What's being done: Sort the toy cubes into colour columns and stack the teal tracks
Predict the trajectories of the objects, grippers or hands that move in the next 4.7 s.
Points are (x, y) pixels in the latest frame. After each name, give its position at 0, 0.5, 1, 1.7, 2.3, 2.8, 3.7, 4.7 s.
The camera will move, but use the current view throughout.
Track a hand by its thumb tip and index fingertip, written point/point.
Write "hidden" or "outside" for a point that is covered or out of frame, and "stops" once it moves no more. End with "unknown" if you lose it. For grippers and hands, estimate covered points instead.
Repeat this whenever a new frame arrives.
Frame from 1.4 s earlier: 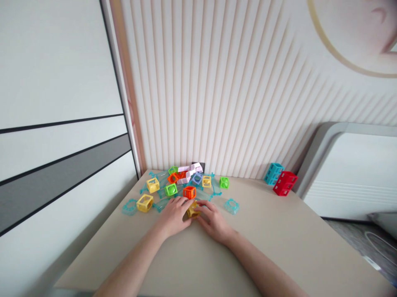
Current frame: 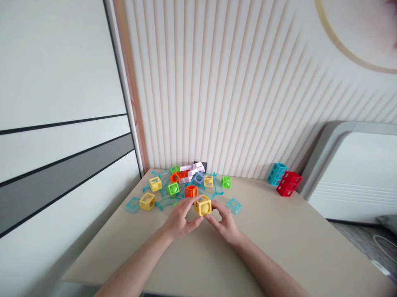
yellow cube: (203, 206) (201, 203) (204, 205) (197, 212) (199, 209) (216, 194) (213, 195) (208, 200)
yellow cube: (147, 201) (147, 201) (147, 201) (150, 200) (154, 186) (193, 186) (201, 209) (204, 220)
left hand: (200, 217)/(201, 198) (199, 214)/(198, 196) (195, 216)/(197, 193) (148, 206)/(153, 199) (153, 194)/(155, 187) (191, 186)/(192, 179) (207, 214)/(208, 201) (208, 221)/(204, 190)
right hand: (206, 215)/(205, 207) (215, 201)/(211, 197) (210, 210)/(208, 194) (203, 218)/(200, 204) (204, 216)/(204, 199) (221, 197)/(220, 188) (215, 201)/(219, 191) (214, 201)/(211, 196)

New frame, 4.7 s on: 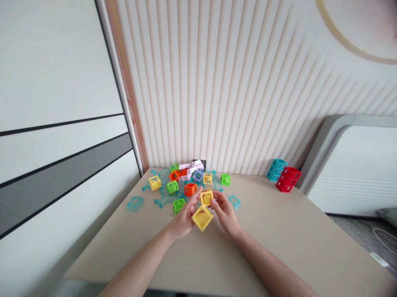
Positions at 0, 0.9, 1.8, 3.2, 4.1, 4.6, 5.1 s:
yellow cube: (207, 198) (196, 191) (197, 191) (200, 196) (199, 200) (200, 205) (201, 208)
yellow cube: (202, 218) (198, 212) (205, 208) (213, 196) (213, 203) (215, 207) (216, 209)
left hand: (206, 218)/(202, 188) (203, 210)/(197, 185) (207, 216)/(196, 184) (199, 211)/(199, 185) (205, 211)/(196, 187) (209, 215)/(203, 199) (211, 220)/(204, 204)
right hand: (212, 199)/(209, 194) (206, 209)/(204, 192) (211, 203)/(208, 205) (217, 196)/(217, 198) (208, 209)/(213, 194) (208, 213)/(211, 196) (208, 216)/(211, 198)

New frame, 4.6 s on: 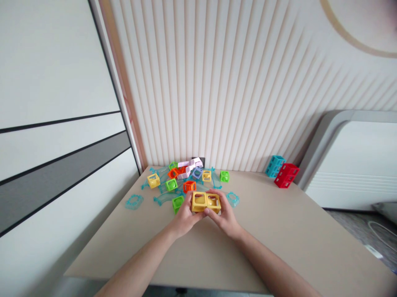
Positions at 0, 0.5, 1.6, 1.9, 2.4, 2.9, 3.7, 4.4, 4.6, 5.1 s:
yellow cube: (199, 201) (200, 204) (209, 198) (208, 197) (203, 203) (202, 202) (204, 200) (211, 191) (209, 193) (208, 193)
yellow cube: (213, 203) (214, 205) (222, 205) (221, 204) (216, 209) (216, 208) (217, 206) (224, 198) stops
yellow cube: (153, 180) (153, 180) (153, 180) (155, 180) (158, 180) (156, 177) (163, 174) (190, 205) (198, 211) (203, 214)
left hand: (208, 211)/(202, 196) (210, 217)/(203, 200) (199, 201)/(199, 182) (156, 178)/(157, 171) (158, 184)/(154, 172) (158, 181)/(154, 174) (163, 179)/(155, 169) (192, 206)/(189, 186) (200, 212)/(195, 187) (207, 216)/(196, 186)
right hand: (207, 209)/(210, 192) (207, 212)/(210, 195) (215, 206)/(219, 199) (214, 204)/(218, 198) (209, 211)/(211, 206) (208, 211)/(210, 206) (210, 206)/(212, 201) (219, 192)/(220, 191) stops

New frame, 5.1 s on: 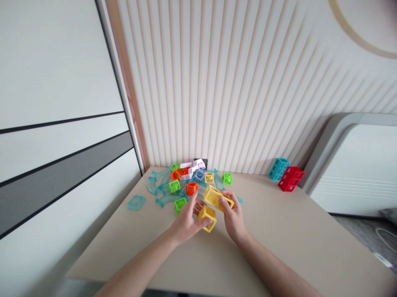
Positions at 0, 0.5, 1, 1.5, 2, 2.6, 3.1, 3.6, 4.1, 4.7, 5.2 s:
yellow cube: (212, 196) (204, 199) (192, 193) (193, 191) (196, 190) (195, 190) (193, 193) (186, 192) (190, 194) stops
yellow cube: (226, 202) (217, 207) (206, 195) (207, 194) (209, 192) (208, 192) (207, 194) (200, 195) (204, 197) stops
yellow cube: (207, 218) (210, 219) (203, 212) (203, 211) (207, 207) (206, 208) (207, 211) (198, 211) (199, 214) stops
left hand: (211, 219)/(200, 188) (213, 218)/(196, 187) (202, 203)/(190, 184) (200, 200)/(187, 183) (200, 202)/(186, 180) (198, 200)/(189, 183) (201, 203)/(194, 187) (199, 203)/(187, 185) stops
right hand: (221, 196)/(221, 194) (214, 202)/(215, 196) (211, 205)/(211, 188) (210, 205)/(208, 189) (213, 200)/(207, 192) (214, 200)/(204, 195) (213, 202)/(206, 191) (212, 191)/(209, 185) (212, 179)/(212, 178) (214, 177)/(214, 177) (217, 180)/(207, 172)

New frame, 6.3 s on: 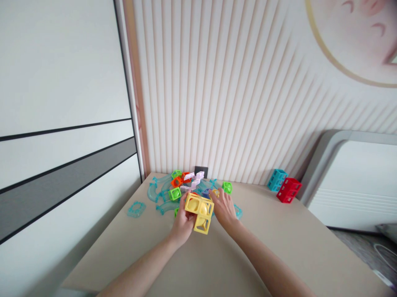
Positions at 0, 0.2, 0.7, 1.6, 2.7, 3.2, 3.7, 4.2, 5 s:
yellow cube: (193, 204) (193, 203) (193, 203) (199, 218) (194, 210) (194, 209) (193, 210) (190, 205) (207, 187)
yellow cube: (207, 208) (207, 207) (207, 208) (214, 230) (206, 222) (207, 220) (208, 220) (205, 209) (220, 192)
yellow cube: (202, 224) (202, 224) (202, 224) (203, 246) (197, 241) (198, 238) (200, 238) (201, 224) (215, 205)
yellow cube: (215, 194) (216, 195) (218, 198) (214, 204) (214, 202) (212, 203) (206, 199) (197, 192) (203, 199)
left hand: (201, 212)/(190, 191) (201, 212)/(190, 191) (201, 211)/(189, 190) (208, 235)/(206, 211) (204, 230)/(206, 213) (205, 226)/(205, 208) (205, 224)/(202, 205) (201, 213)/(195, 198) (199, 211)/(200, 200)
right hand: (217, 199)/(210, 191) (219, 202)/(211, 193) (221, 204)/(210, 194) (216, 205)/(215, 198) (215, 210)/(212, 207) (209, 213)/(206, 207) (212, 211)/(209, 204) (207, 224)/(210, 199) (220, 204)/(221, 195)

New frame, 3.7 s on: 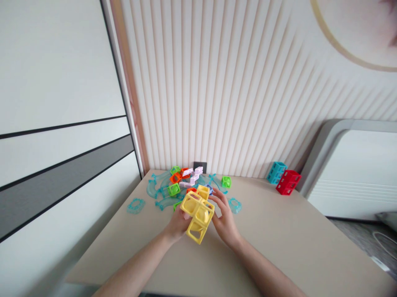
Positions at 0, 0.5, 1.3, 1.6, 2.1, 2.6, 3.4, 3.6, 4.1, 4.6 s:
yellow cube: (190, 205) (188, 200) (205, 181) (204, 182) (204, 181) (201, 184) (200, 207) (199, 207) (197, 206) (200, 203)
yellow cube: (205, 214) (202, 203) (217, 186) (216, 187) (217, 186) (214, 188) (214, 208) (213, 208) (211, 209) (214, 207)
yellow cube: (197, 231) (199, 218) (212, 199) (212, 199) (213, 199) (211, 202) (214, 225) (213, 226) (210, 226) (212, 223)
yellow cube: (203, 193) (193, 186) (199, 194) (200, 195) (201, 194) (198, 198) (199, 223) (198, 225) (196, 223) (198, 219)
left hand: (202, 217)/(199, 200) (198, 207)/(193, 192) (196, 206)/(198, 195) (196, 207)/(198, 196) (195, 206)/(196, 191) (193, 201)/(188, 184) (204, 215)/(204, 200) (206, 219)/(204, 202) (205, 215)/(202, 202) (208, 228)/(195, 192)
right hand: (209, 205)/(206, 198) (204, 217)/(208, 193) (217, 198)/(218, 189) (217, 198)/(217, 189) (219, 197)/(218, 190) (216, 198)/(215, 191) (213, 206)/(212, 192) (209, 212)/(208, 198) (207, 213)/(207, 203) (217, 203)/(212, 196)

